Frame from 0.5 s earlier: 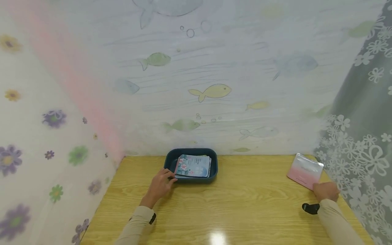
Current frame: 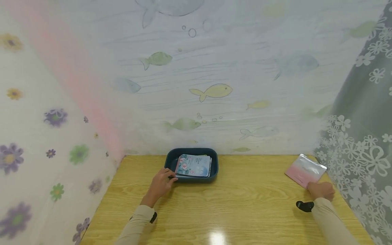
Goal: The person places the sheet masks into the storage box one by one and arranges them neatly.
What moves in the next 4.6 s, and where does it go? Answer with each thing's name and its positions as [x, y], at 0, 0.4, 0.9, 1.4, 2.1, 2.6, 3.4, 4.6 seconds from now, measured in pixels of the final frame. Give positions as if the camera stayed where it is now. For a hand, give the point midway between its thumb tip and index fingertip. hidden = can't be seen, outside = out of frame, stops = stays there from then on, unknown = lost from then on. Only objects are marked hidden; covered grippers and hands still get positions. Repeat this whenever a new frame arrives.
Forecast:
pink and silver sheet mask packet: [306, 171] [298, 171] [289, 171] [267, 163] [236, 158] [221, 158] [205, 161] [192, 169]

